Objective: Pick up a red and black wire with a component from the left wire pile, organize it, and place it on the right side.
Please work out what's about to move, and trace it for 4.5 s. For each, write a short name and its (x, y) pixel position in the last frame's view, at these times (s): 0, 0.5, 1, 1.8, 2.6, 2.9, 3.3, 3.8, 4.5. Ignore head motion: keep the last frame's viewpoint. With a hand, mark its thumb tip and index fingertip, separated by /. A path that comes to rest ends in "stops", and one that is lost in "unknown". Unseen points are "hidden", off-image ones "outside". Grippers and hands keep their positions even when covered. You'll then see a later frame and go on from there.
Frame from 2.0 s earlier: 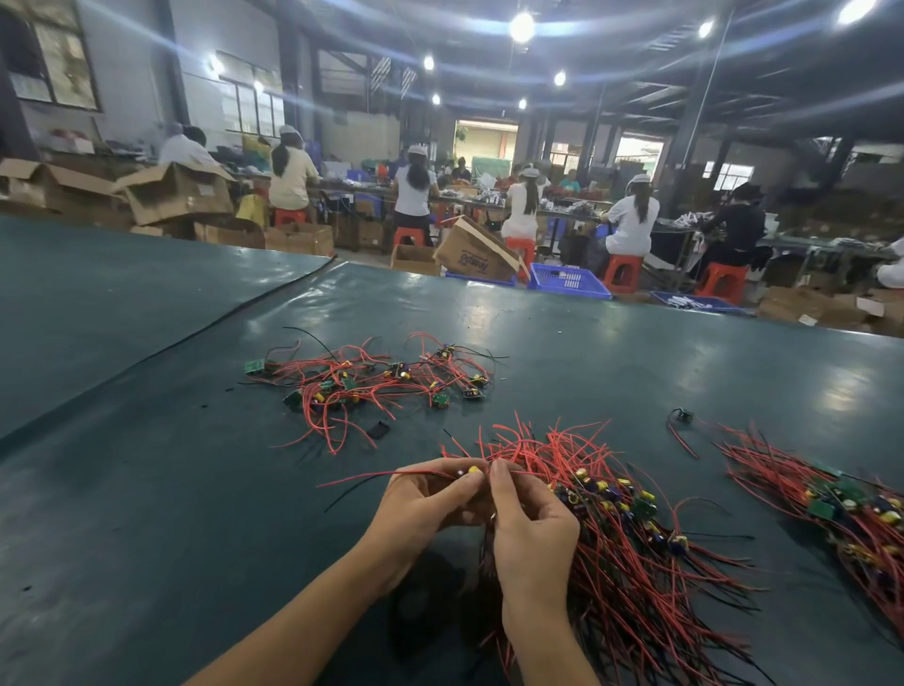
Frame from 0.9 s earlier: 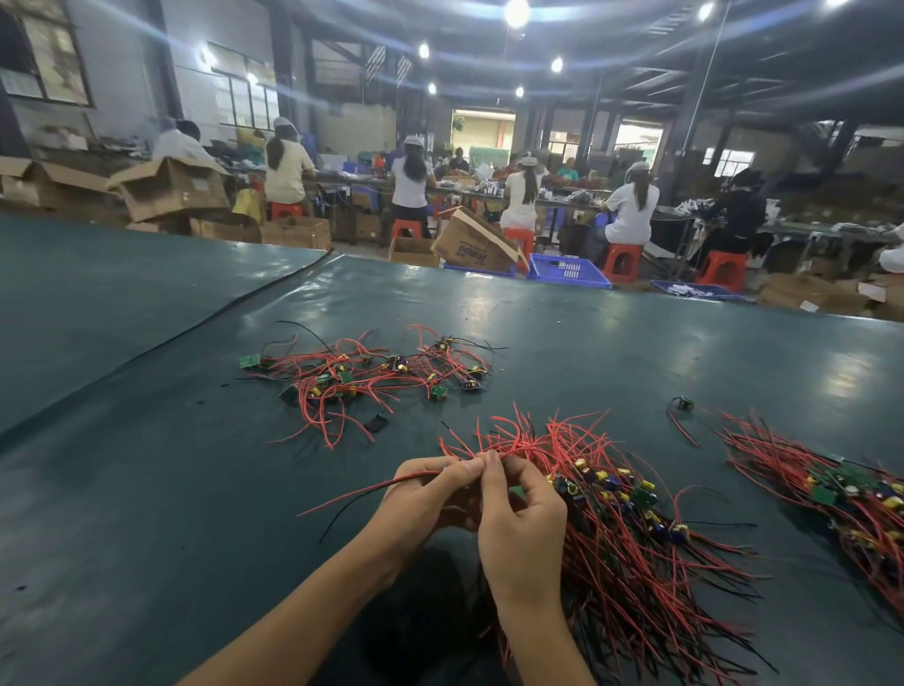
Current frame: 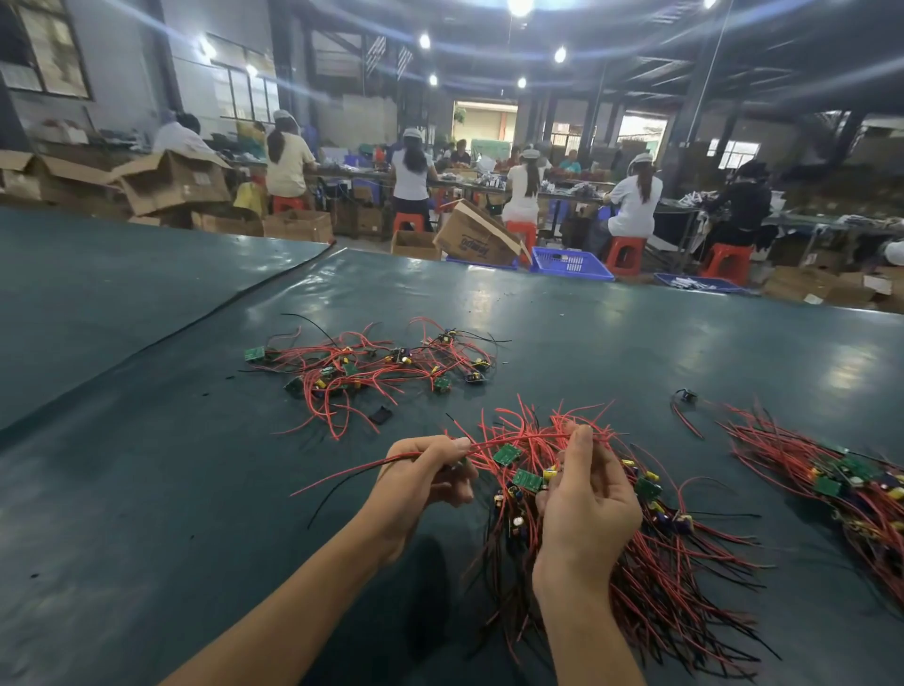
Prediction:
red and black wire with circuit board: (463, 450) (474, 456) (444, 443) (411, 424) (481, 457) (476, 454) (473, 456) (460, 442) (467, 449)
left hand: (476, 443)/(476, 480) (509, 447)/(503, 487) (456, 429)/(452, 463) (407, 398)/(432, 433) (483, 448)/(476, 488) (513, 456)/(512, 484) (488, 442)/(490, 487) (468, 423)/(472, 469) (483, 432)/(472, 479)
right hand: (581, 429)/(561, 432) (500, 437)/(475, 453) (576, 428)/(551, 465) (602, 433)/(516, 426) (492, 435)/(469, 452) (501, 436)/(480, 440) (521, 431)/(502, 438) (593, 416)/(563, 417) (607, 424)/(585, 419)

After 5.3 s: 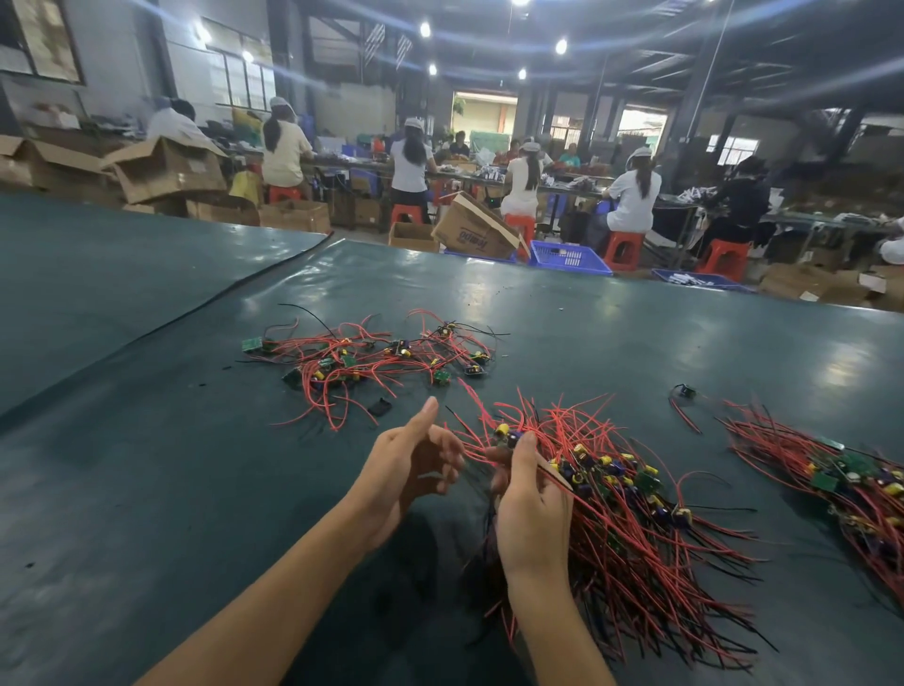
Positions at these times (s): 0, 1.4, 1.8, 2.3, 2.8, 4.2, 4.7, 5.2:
red and black wire with circuit board: hidden hidden (478, 452) (471, 443) (464, 430) (463, 441) stops
left hand: (444, 401)/(460, 455) (397, 415)/(401, 391) (467, 469)/(477, 478) (474, 449)/(457, 424) (466, 436)/(466, 413) (478, 430)/(473, 479) (466, 417)/(446, 479) (471, 423)/(459, 474)
right hand: (528, 430)/(483, 470) (491, 441)/(485, 437) (497, 432)/(481, 420) (489, 436)/(479, 424) (470, 441)/(475, 421) (479, 434)/(470, 441) (545, 422)/(547, 429) (521, 418)/(498, 430)

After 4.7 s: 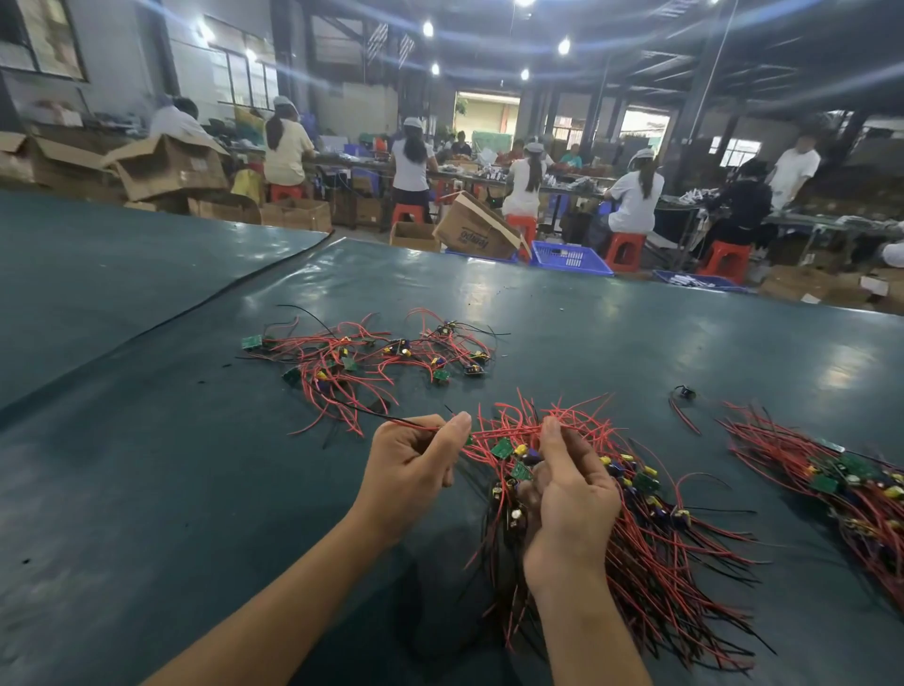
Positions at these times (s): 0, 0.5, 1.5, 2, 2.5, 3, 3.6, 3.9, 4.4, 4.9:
red and black wire with circuit board: (463, 436) (459, 436) (446, 419) (444, 437) (465, 479) (482, 423) (477, 427) (473, 430) (464, 441) (456, 427)
left hand: (464, 416)/(444, 477) (469, 422)/(457, 473) (446, 396)/(455, 446) (443, 396)/(436, 466) (481, 441)/(472, 498) (471, 434)/(478, 458) (463, 408)/(488, 424) (463, 410)/(471, 449) (487, 435)/(490, 440) (472, 417)/(478, 426)
right hand: (544, 421)/(546, 428) (520, 417)/(496, 429) (579, 414)/(552, 447) (514, 417)/(463, 438) (463, 435)/(445, 480) (501, 422)/(490, 435) (495, 429)/(482, 434) (491, 423)/(471, 433) (492, 431)/(473, 429) (558, 424)/(535, 426)

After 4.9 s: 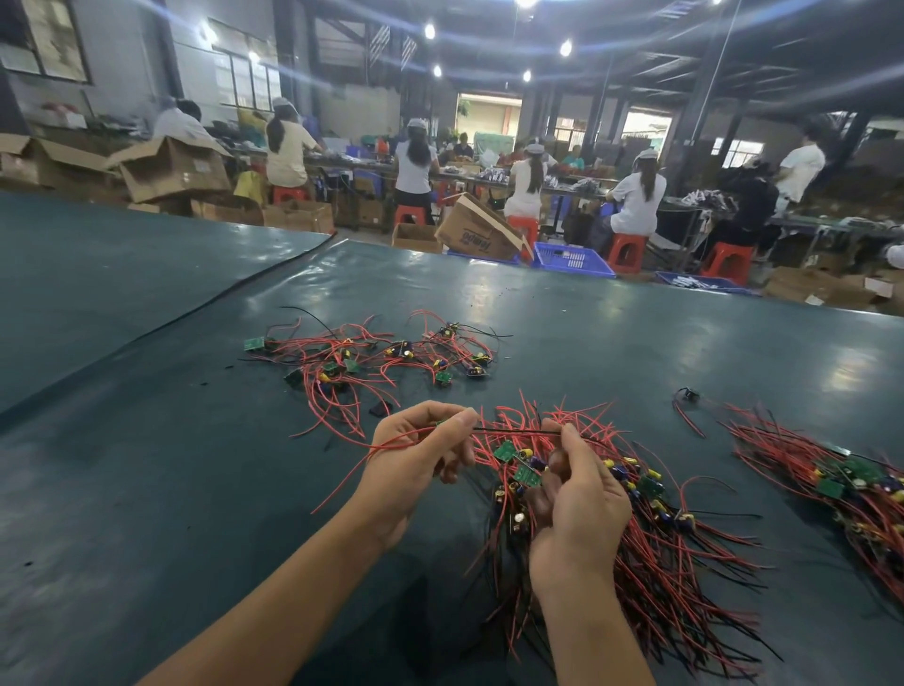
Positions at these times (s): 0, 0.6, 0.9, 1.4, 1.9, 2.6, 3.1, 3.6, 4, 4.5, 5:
red and black wire with circuit board: (459, 430) (479, 446) (485, 445) (462, 441) (498, 456) hidden hidden hidden hidden hidden hidden
red and black wire with circuit board: hidden hidden hidden hidden hidden hidden (357, 395) (429, 409) (475, 435) (468, 474) (477, 464)
left hand: (475, 421)/(481, 429) (495, 442)/(500, 450) (489, 432)/(500, 448) (470, 428)/(482, 447) (452, 404)/(490, 434) (352, 433)/(345, 416) (347, 420)/(361, 408) (385, 396)/(388, 382) (393, 400)/(396, 386) (419, 403)/(418, 389) (481, 437)/(468, 467)
right hand: (561, 427)/(538, 429) (521, 423)/(489, 437) (516, 424)/(466, 460) (571, 425)/(514, 430) (539, 436)/(482, 478) (557, 430)/(503, 449) (557, 433)/(504, 448) (547, 429)/(494, 449) (483, 446)/(488, 430) (464, 452)/(458, 455) (487, 440)/(480, 448)

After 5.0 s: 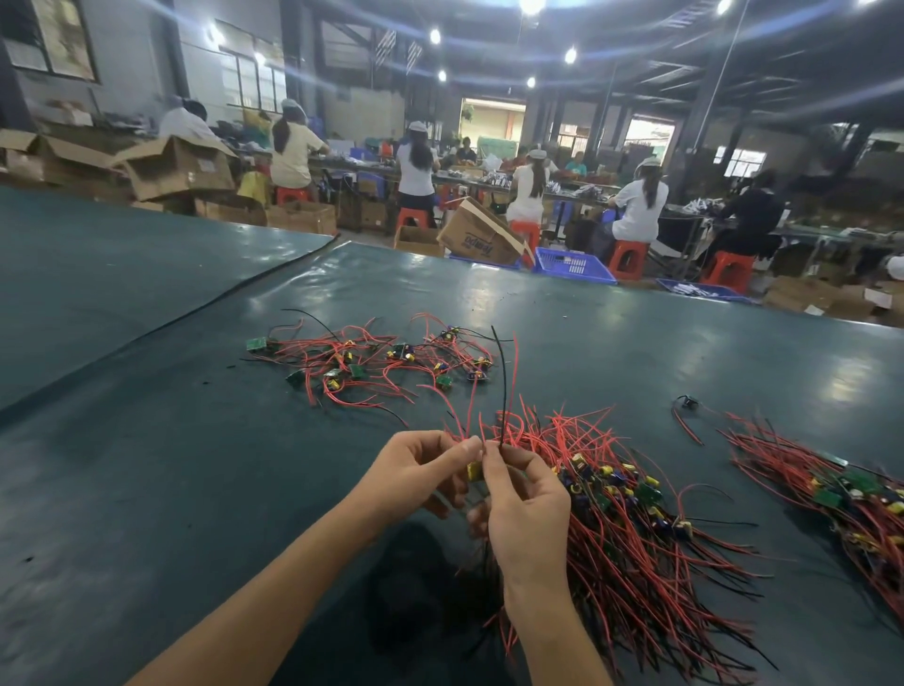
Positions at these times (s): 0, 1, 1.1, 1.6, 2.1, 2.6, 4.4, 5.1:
red and black wire with circuit board: (476, 468) (477, 456) (478, 456) (461, 451) (449, 436) (461, 453) (452, 449) (473, 447)
left hand: (481, 441)/(467, 472) (481, 437)/(485, 463) (481, 437)/(486, 463) (487, 442)/(494, 481) (463, 422)/(463, 472) (488, 448)/(492, 489) (451, 409)/(439, 471) (491, 441)/(489, 469)
right hand: (487, 445)/(479, 452) (490, 440)/(482, 449) (492, 439)/(482, 448) (497, 440)/(489, 445) (567, 431)/(564, 437) (495, 436)/(476, 440) (476, 434)/(457, 437) (496, 431)/(481, 436)

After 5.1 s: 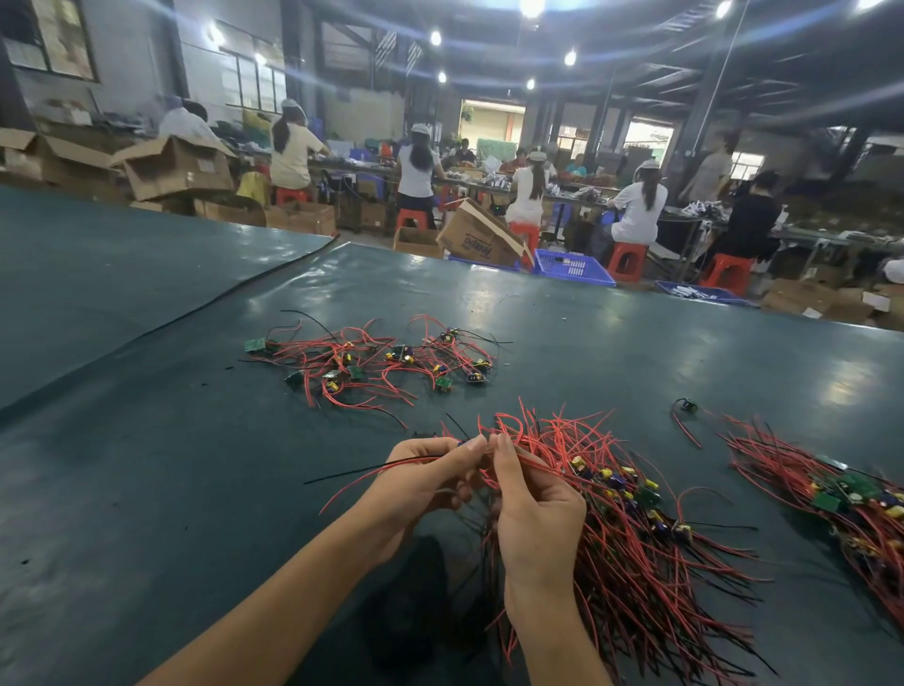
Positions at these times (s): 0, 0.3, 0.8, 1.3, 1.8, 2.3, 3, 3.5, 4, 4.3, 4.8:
red and black wire with circuit board: (473, 450) (462, 446) (468, 448) (460, 436) (478, 447) (470, 440) (479, 450) (510, 461) hidden hidden hidden
red and black wire with circuit board: hidden hidden hidden hidden hidden hidden hidden (334, 382) (335, 382) (349, 383) (495, 438)
left hand: (491, 444)/(489, 472) (490, 451)/(486, 470) (498, 446)/(481, 478) (470, 421)/(462, 455) (500, 447)/(490, 479) (472, 426)/(467, 462) (478, 427)/(482, 494) (414, 428)/(422, 427) (359, 427)/(360, 416) (372, 409)/(374, 412) (489, 466)/(489, 473)
right hand: (496, 434)/(481, 439) (484, 441)/(467, 447) (539, 443)/(508, 443) (599, 443)/(569, 443) (499, 435)/(469, 450) (582, 433)/(560, 428) (488, 442)/(432, 476) (545, 454)/(507, 486) (527, 442)/(494, 477) (503, 440)/(473, 478) (491, 443)/(465, 433)

